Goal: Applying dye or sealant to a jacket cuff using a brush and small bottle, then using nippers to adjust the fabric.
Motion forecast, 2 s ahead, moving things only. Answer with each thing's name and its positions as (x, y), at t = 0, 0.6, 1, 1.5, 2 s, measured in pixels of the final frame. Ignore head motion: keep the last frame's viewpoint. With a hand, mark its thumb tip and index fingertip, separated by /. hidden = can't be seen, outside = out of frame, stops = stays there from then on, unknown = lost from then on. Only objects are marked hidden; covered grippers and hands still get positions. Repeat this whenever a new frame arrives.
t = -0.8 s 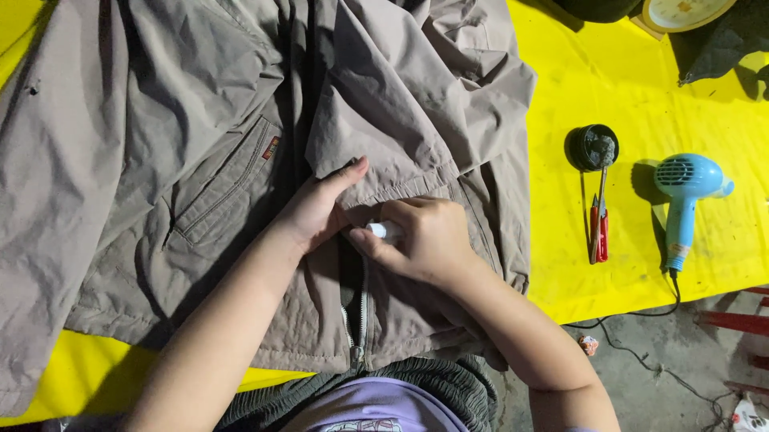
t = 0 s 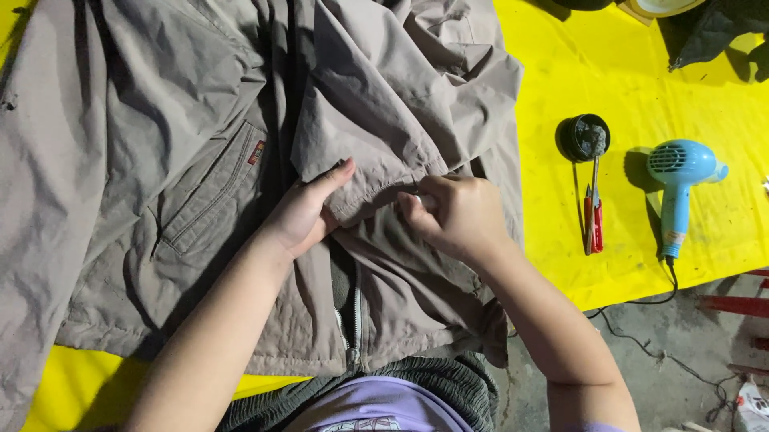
small white bottle: (415, 196) (445, 175) (464, 168) (419, 195) (365, 227)
right hand: (407, 204)/(426, 202) (431, 177)/(449, 176) (447, 165)/(465, 175) (422, 200)/(431, 198) (350, 238)/(377, 225)

